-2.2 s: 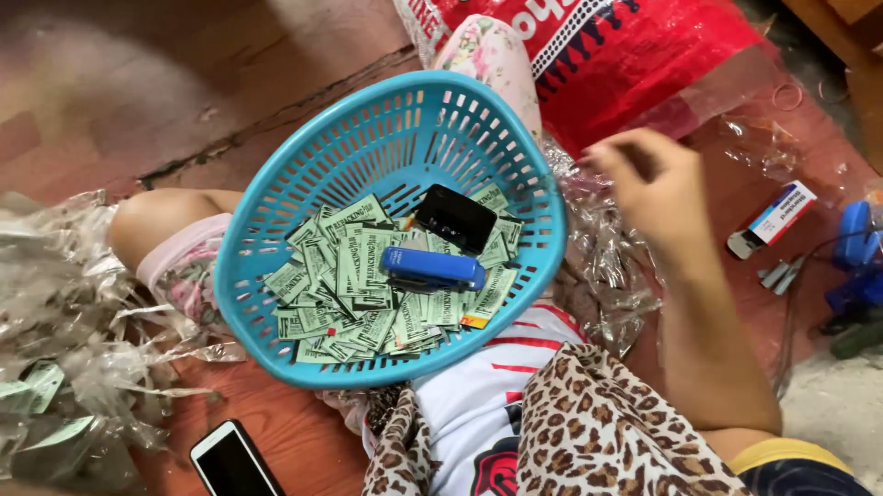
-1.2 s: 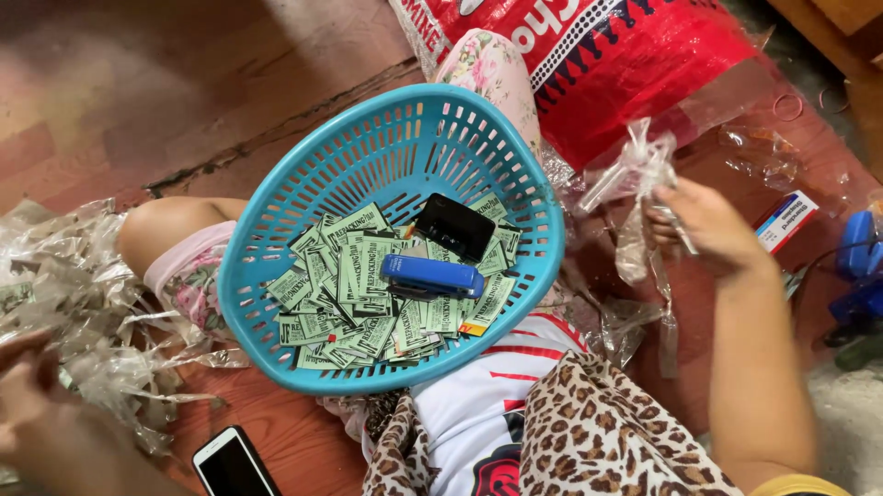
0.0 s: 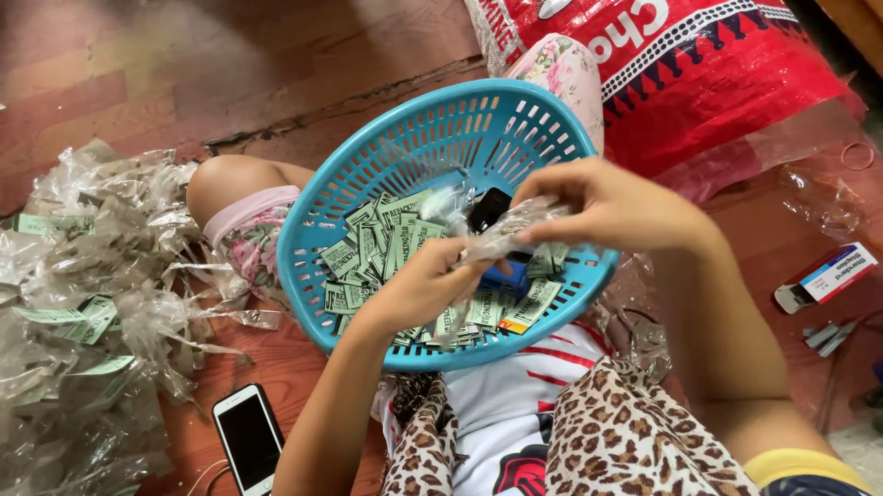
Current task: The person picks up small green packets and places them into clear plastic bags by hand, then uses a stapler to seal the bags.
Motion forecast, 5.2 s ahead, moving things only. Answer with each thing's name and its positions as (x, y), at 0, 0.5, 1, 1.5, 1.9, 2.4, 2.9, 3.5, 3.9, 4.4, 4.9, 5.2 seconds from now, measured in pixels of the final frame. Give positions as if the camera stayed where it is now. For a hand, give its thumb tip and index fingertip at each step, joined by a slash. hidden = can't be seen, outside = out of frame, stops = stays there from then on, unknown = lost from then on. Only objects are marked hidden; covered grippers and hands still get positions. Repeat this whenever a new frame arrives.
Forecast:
bunch of clear plastic bags: (497, 231) (449, 226) (431, 215) (429, 222) (430, 231) (436, 224) (471, 266) (475, 267) (469, 276) (476, 268) (458, 263) (376, 267)
left hand: (487, 262)/(504, 269) (443, 245)/(459, 228) (460, 238)/(468, 222) (454, 241)/(450, 210) (406, 210)/(429, 203) (460, 232)/(474, 228) (440, 219)/(459, 214) (436, 226)/(471, 227) (478, 233)/(468, 228) (464, 237)/(463, 223) (458, 249)/(445, 220) (361, 250)/(359, 239)
right hand: (525, 242)/(513, 228) (565, 187)/(555, 163) (445, 260)/(443, 254) (493, 196)/(517, 169) (514, 190)/(500, 209) (466, 222)/(476, 176) (483, 206)/(494, 193) (484, 204)/(492, 160) (462, 273)/(475, 248) (466, 253)/(482, 231) (433, 225)/(446, 205) (358, 212)/(354, 184)

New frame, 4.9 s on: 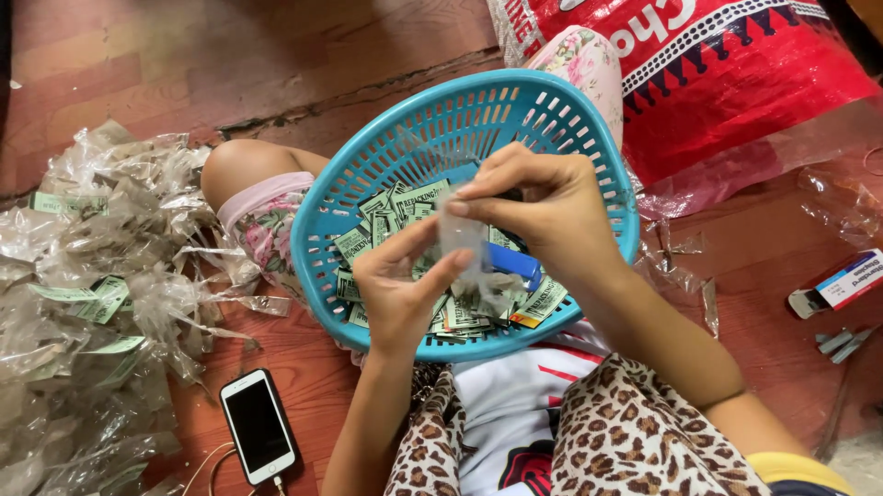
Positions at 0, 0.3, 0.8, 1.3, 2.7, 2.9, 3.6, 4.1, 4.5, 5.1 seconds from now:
blue stapler: (508, 263) (508, 263) (508, 263) (508, 263) (508, 263) (480, 245) (520, 174) (511, 190) (472, 268) (488, 261)
small black rectangular device: (529, 211) (529, 211) (529, 211) (529, 211) (529, 211) (529, 211) (529, 211) (529, 211) (529, 211) (535, 171)
green printed paper label: hidden hidden hidden (420, 250) (416, 202) (368, 203) (466, 220) (470, 235) (383, 210) (441, 224)
bunch of clear plastic bags: (472, 255) (388, 256) (342, 267) (350, 264) (433, 262) (398, 266) (470, 250) (482, 279) (410, 274) (430, 286)
left hand: (473, 241)/(460, 211) (374, 238)/(373, 227) (308, 247)/(303, 234) (302, 242)/(296, 225) (407, 222)/(414, 213) (363, 228)/(369, 220) (461, 235)/(461, 236) (480, 253)/(485, 255) (375, 239)/(391, 231) (420, 250)/(426, 252)
right hand: (449, 216)/(463, 195) (374, 200)/(371, 171) (441, 238)/(447, 221) (447, 265)/(434, 238) (448, 187)/(439, 176) (467, 264)/(484, 236) (567, 111)/(511, 146) (553, 98)/(512, 161) (452, 228)/(471, 216) (530, 221)/(554, 139)

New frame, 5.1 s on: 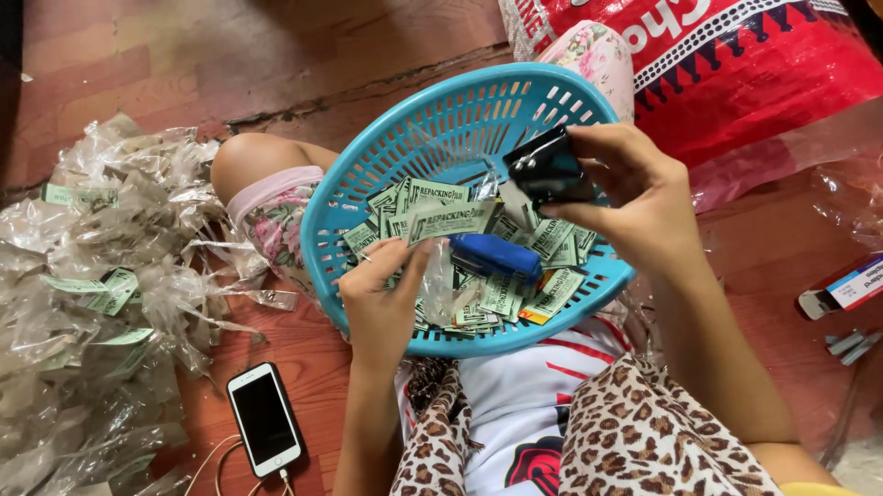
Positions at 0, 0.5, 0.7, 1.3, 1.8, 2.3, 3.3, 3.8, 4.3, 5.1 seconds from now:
small black rectangular device: (549, 167) (511, 232) (516, 197) (542, 211) stops
green printed paper label: (451, 220) (425, 225) (449, 221) (320, 214) stops
bunch of clear plastic bags: (439, 282) (448, 286) (436, 281) (378, 267) (391, 271) (398, 278) (374, 263) stops
bunch of clear plastic bags: hidden hidden hidden (667, 270) (674, 273) (666, 264) (651, 201) (560, 231) (586, 249) (453, 214)
left hand: (429, 246)/(435, 248) (446, 249)/(448, 238) (426, 246)/(431, 233) (285, 234)/(237, 213) (316, 240)/(289, 210) (342, 245)/(337, 218) (565, 279)/(559, 287) (466, 225)/(533, 223) (570, 261)/(569, 259) (481, 241)/(503, 253)
right hand: (541, 217)/(566, 135) (522, 258)/(528, 227) (523, 239)/(524, 173) (707, 205)/(727, 187) (622, 267)/(645, 225) (581, 274)/(576, 242) (672, 142)/(640, 184) (589, 233)/(575, 216) (630, 180)/(566, 218) (693, 249)/(694, 258)

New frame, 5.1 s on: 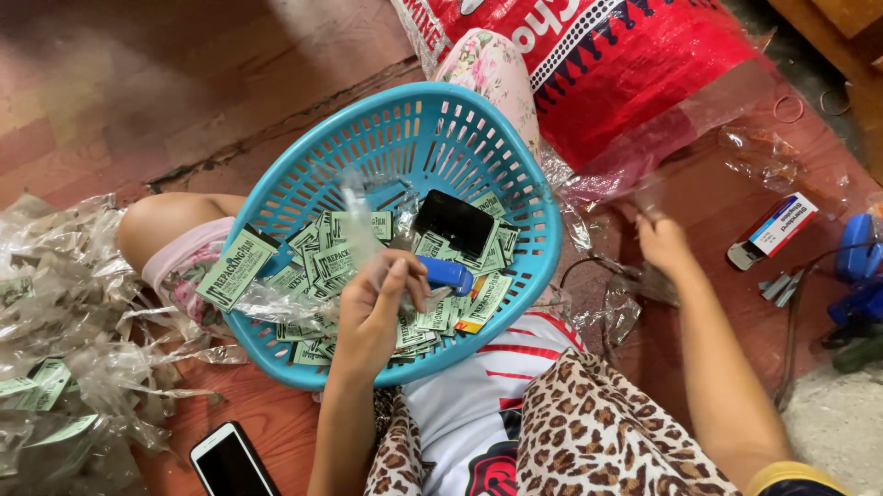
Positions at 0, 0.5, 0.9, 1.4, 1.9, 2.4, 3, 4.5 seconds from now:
bunch of clear plastic bags: (370, 241) (435, 219) (390, 244) (390, 251) (346, 270) (408, 242) (410, 242) (460, 258)
left hand: (401, 263)/(428, 270) (462, 274)/(452, 226) (346, 226)/(405, 241) (391, 226)/(430, 232) (326, 223)/(335, 216) (445, 257)/(453, 236) (422, 220)/(454, 225) (453, 235)/(464, 218)
right hand: (630, 222)/(635, 230) (525, 247)/(496, 265) (454, 273)/(469, 296) (436, 289)/(458, 312) (504, 307)/(510, 302) (457, 253)/(445, 197) (461, 207)/(451, 200) (459, 211)/(475, 192)

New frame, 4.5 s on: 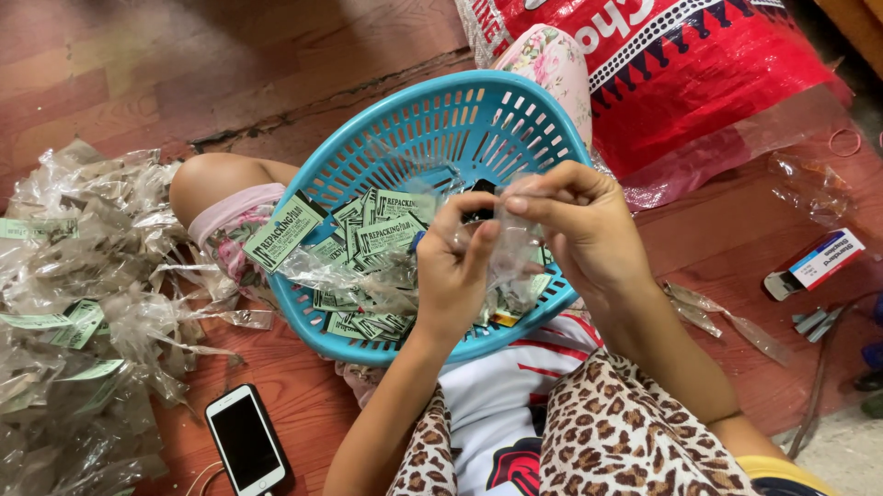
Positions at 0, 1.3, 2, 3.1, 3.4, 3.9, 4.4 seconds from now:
blue stapler: (460, 262) (460, 262) (460, 262) (459, 255) (456, 220) (490, 177) (487, 190)
green printed paper label: (284, 231) (290, 218) (371, 252) (291, 226) (288, 244) (439, 248) (442, 257)
bunch of clear plastic bags: (338, 280) (360, 280) (398, 305) (362, 282) (362, 274) (442, 268) (463, 282)
bunch of clear plastic bags: (508, 248) (311, 283) (378, 293) (365, 286) (364, 277) (442, 271) (463, 285)
left hand: (505, 224)/(514, 210) (248, 262)/(296, 278) (360, 215)/(382, 230) (341, 235)/(342, 235) (312, 257)/(325, 296) (427, 246)/(435, 250) (469, 258)/(465, 278)
right hand: (509, 203)/(528, 186) (294, 218)/(318, 211) (377, 260)/(401, 229) (421, 268)/(434, 218) (451, 255)/(467, 224) (520, 109)/(458, 165) (474, 151)/(453, 191)

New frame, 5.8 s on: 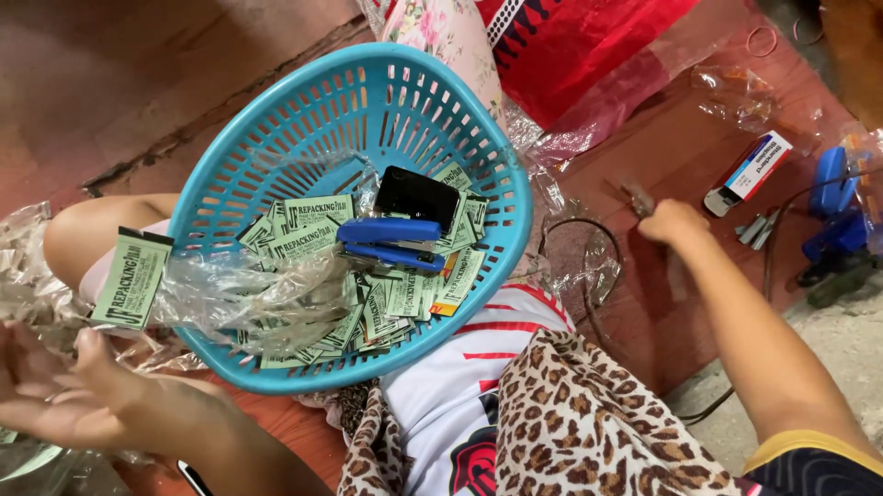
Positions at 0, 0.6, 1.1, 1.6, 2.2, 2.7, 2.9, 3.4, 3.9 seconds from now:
bunch of clear plastic bags: (639, 204) (584, 275) (612, 130) (361, 238) (401, 169) (371, 190) (313, 210) (333, 209) (394, 224)
left hand: (86, 343)/outside (129, 338)/(96, 330) (219, 296)/(220, 277) (461, 249)/(407, 150) (394, 222)/(404, 194) (412, 231)/(393, 172) (339, 205)/(371, 224) (347, 238)/(390, 221) (462, 289)/(449, 208)
right hand: (644, 227)/(661, 219) (597, 287)/(586, 273) (610, 131)/(624, 165) (365, 227)/(370, 246) (381, 177)/(383, 204) (390, 242)/(383, 171) (459, 110)/(414, 74) (383, 278)/(400, 300) (564, 170)/(575, 163)

